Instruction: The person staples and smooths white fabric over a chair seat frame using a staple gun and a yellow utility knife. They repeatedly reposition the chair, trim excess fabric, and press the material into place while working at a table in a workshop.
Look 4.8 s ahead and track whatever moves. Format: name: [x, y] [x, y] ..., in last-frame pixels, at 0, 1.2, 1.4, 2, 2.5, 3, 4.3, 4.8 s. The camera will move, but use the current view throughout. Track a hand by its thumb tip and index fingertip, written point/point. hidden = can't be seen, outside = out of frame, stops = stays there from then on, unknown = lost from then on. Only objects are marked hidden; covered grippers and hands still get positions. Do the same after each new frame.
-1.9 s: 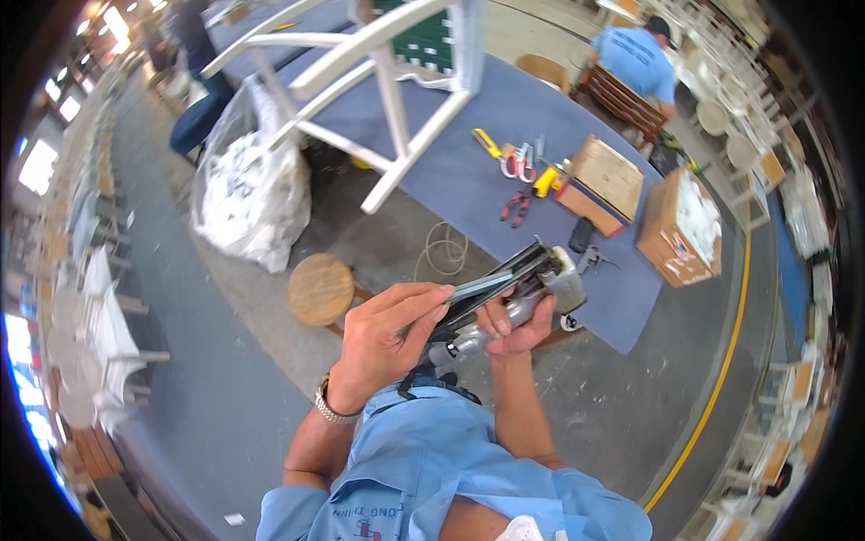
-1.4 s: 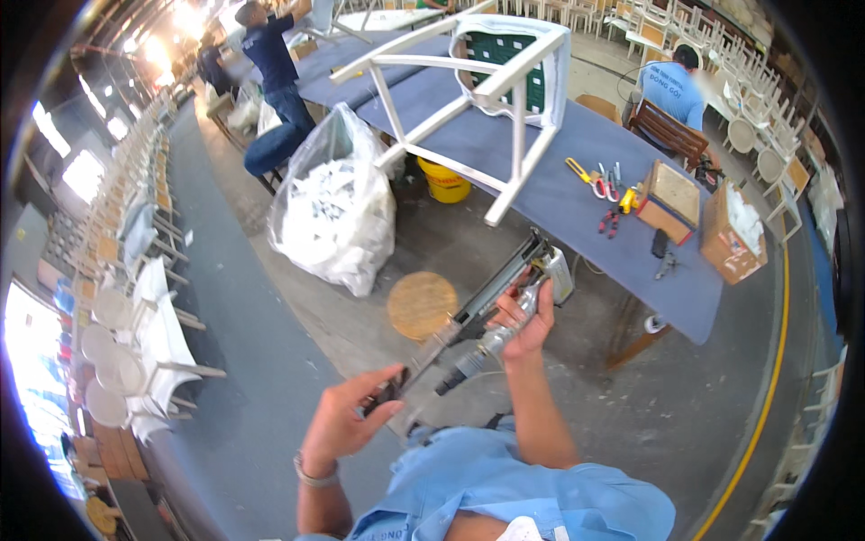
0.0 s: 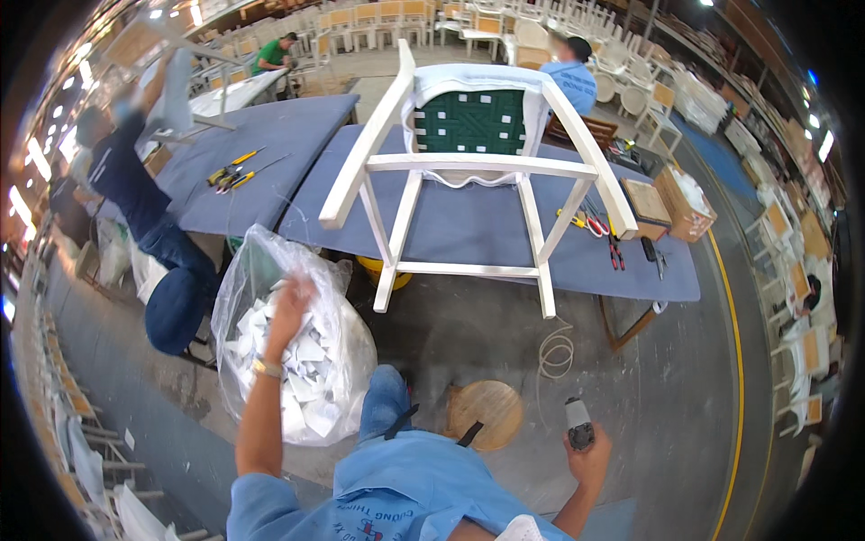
silver pneumatic staple gun: [580, 425] [497, 137] [492, 105] [480, 108] [468, 105] [469, 111] [448, 108] [438, 106]
left hand: [308, 293]/[302, 279] [478, 93]/[485, 71] [476, 94]/[484, 71] [469, 94]/[483, 67] [456, 96]/[487, 69] [459, 84]/[473, 70] [439, 83]/[462, 67] [432, 91]/[464, 67]
right hand: [566, 438]/[580, 431] [482, 138]/[495, 138] [477, 104]/[490, 103] [467, 109]/[478, 108] [455, 109]/[465, 107] [456, 112]/[470, 107] [438, 111]/[451, 104] [422, 111]/[443, 103]

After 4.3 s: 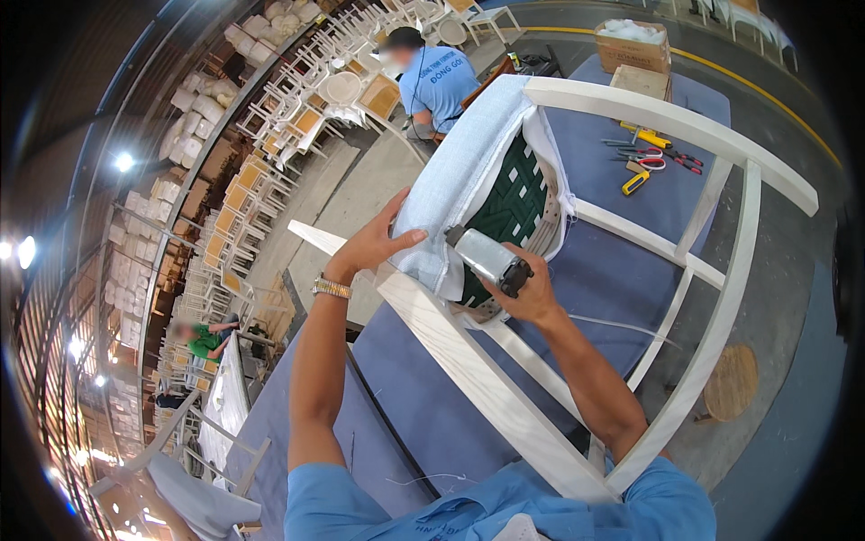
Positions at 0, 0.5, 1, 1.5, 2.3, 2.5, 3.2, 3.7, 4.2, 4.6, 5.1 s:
silver pneumatic staple gun: [489, 260] [473, 270] [471, 276] [472, 276] [464, 288] [473, 283] [545, 199] [510, 213] [500, 229] [501, 233] [485, 256]
left hand: [431, 241]/[412, 184] [430, 255]/[415, 182] [426, 264]/[410, 191] [419, 241]/[409, 184] [424, 190]/[422, 189] [398, 162]/[411, 163] [452, 136]/[464, 147] [472, 162]/[449, 138] [470, 164]/[441, 140] stops
right hand: [484, 278]/[488, 251] [467, 300]/[472, 258] [468, 297]/[466, 264] [470, 298]/[466, 265] [466, 304]/[458, 271] [477, 297]/[474, 263] [528, 219]/[535, 198] [503, 235]/[508, 213] [500, 247]/[500, 221] [495, 259]/[497, 227] [487, 272]/[484, 247]

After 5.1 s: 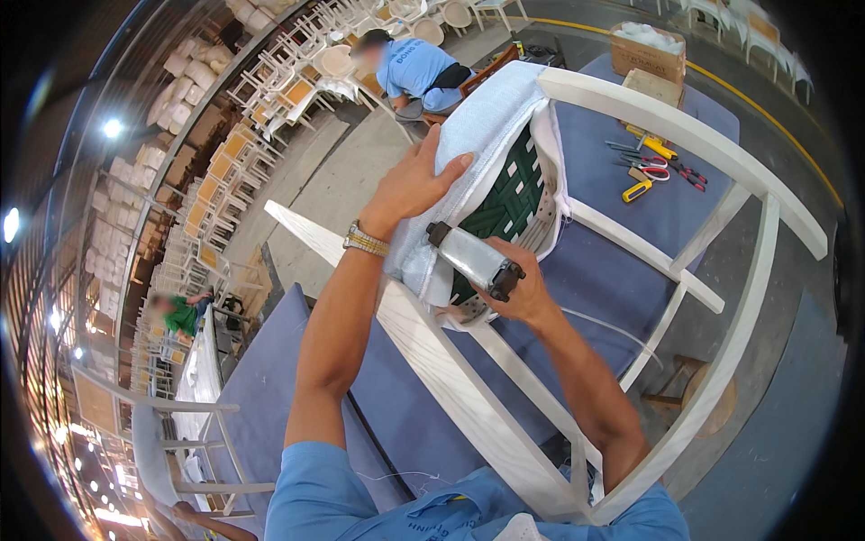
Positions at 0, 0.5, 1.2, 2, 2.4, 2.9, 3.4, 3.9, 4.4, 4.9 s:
white wooden chair with upholstered seat: [500, 223] [500, 223] [500, 223] [518, 277] [542, 283] [532, 266] [506, 262] [525, 252] [521, 242] [518, 248]
silver pneumatic staple gun: [474, 260] [490, 258] [476, 264] [729, 440] [803, 333] [730, 211] [648, 215] [657, 215] [669, 216] [669, 216]
yellow-handled screwdriver tool: [637, 191] [637, 191] [637, 191] [637, 191] [637, 191] [637, 191] [637, 191] [627, 172] outside [461, 192]
left hand: [470, 159]/[434, 127] [413, 159]/[422, 172] [431, 175]/[420, 158] [400, 242]/[366, 221] [437, 276]/[420, 255] [417, 295]/[391, 272] [380, 350]/[342, 340] [395, 331]/[375, 347] [359, 270]/[348, 296] [363, 251]/[350, 267]
right hand: [474, 278]/[474, 250] [480, 280]/[485, 250] [469, 291]/[475, 257] [724, 443]/[731, 432] [788, 354]/[794, 342] [741, 224]/[736, 197] [640, 220]/[632, 210] [617, 183]/[610, 174] [684, 17]/[681, 12] [481, 160]/[440, 138]

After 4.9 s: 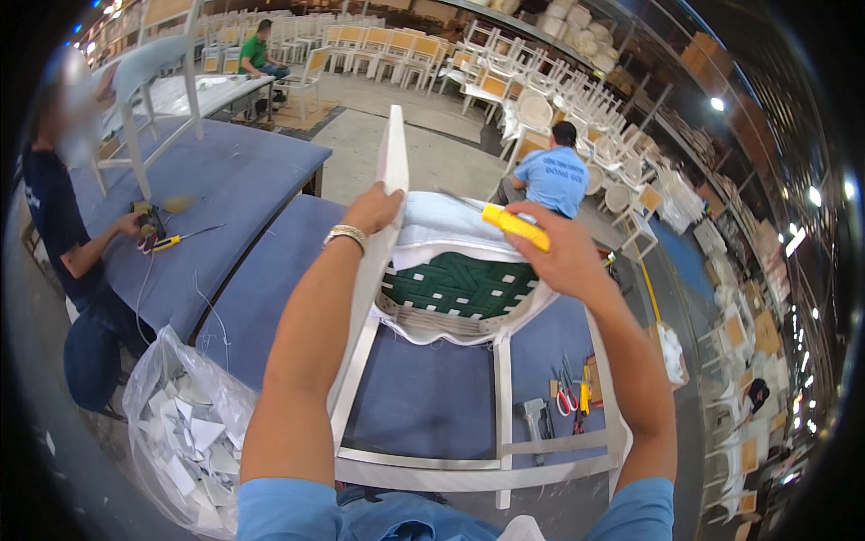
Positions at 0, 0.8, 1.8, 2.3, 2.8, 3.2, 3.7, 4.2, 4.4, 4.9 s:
yellow-handled screwdriver tool: [506, 222] [460, 211] [444, 238] [461, 236] [457, 234] [451, 231] [462, 231] [460, 243] [473, 232] [643, 228]
left hand: [400, 194]/[378, 189] [397, 195]/[372, 187] [396, 198]/[368, 184] [393, 197]/[364, 179] [394, 199]/[365, 178] [392, 199]/[366, 180] [407, 194]/[381, 189] [395, 190]/[360, 168] [408, 162]/[388, 147] [294, 217]/[288, 216]
right hand: [515, 238]/[516, 209] [464, 224]/[459, 205] [435, 260]/[441, 243] [451, 251]/[459, 238] [449, 251]/[453, 235] [446, 242]/[452, 240] [451, 231]/[455, 250] [457, 231]/[443, 257] [468, 218]/[449, 241] [620, 232]/[626, 244]

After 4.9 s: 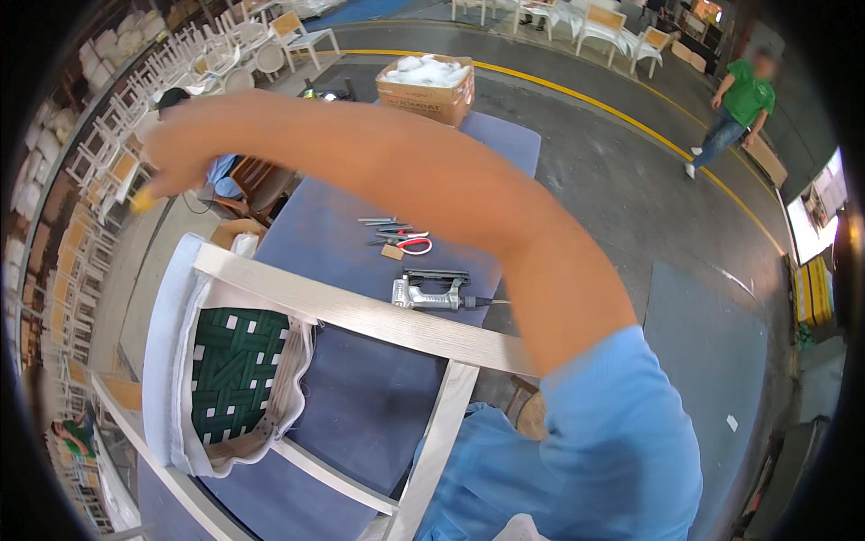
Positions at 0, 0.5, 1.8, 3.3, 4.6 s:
white wooden chair with upholstered seat: [257, 385] [257, 385] [119, 480] [176, 381] [153, 403]
yellow-handled screwdriver tool: [142, 200] [427, 237] stops
right hand: [159, 218]/[188, 188] [388, 222]/[393, 204] [282, 415]/[198, 286] [277, 415]/[272, 354] [157, 232]/[148, 159]

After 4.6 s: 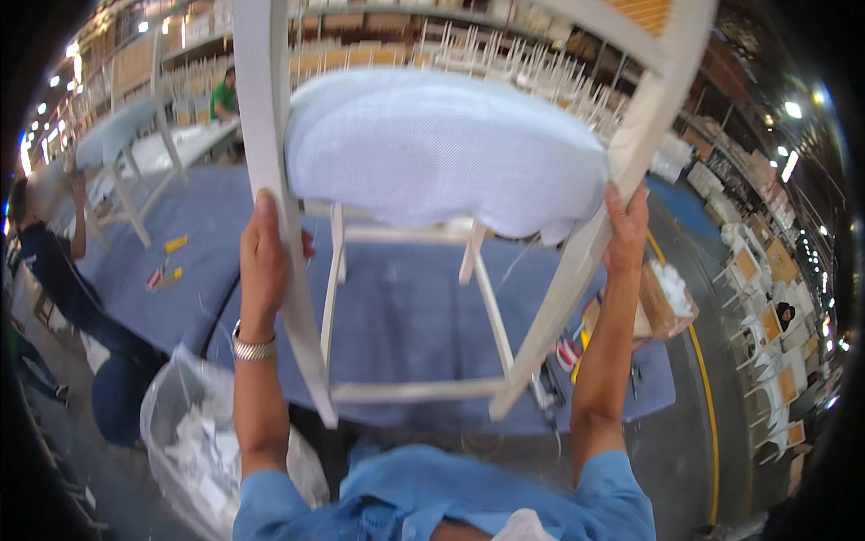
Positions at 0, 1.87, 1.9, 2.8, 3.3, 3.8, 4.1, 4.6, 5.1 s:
white wooden chair with upholstered seat: [439, 183] [419, 121] [417, 118] [458, 145] [454, 171] [436, 258] [449, 252] [439, 273] [437, 263]
left hand: [257, 192]/[296, 222] [288, 76]/[296, 121] [285, 76]/[294, 121] [285, 92]/[289, 111] [293, 94]/[287, 118] [338, 201]/[323, 209] [472, 174]/[462, 149] [506, 232]/[501, 190] [501, 228]/[501, 194]
right hand: [607, 186]/[618, 161] [380, 40]/[402, 31] [413, 33]/[428, 33] [556, 180]/[568, 156] [595, 170]/[589, 172] [533, 251]/[529, 244] [576, 319]/[575, 279] [546, 417]/[558, 407] [520, 392]/[531, 376]

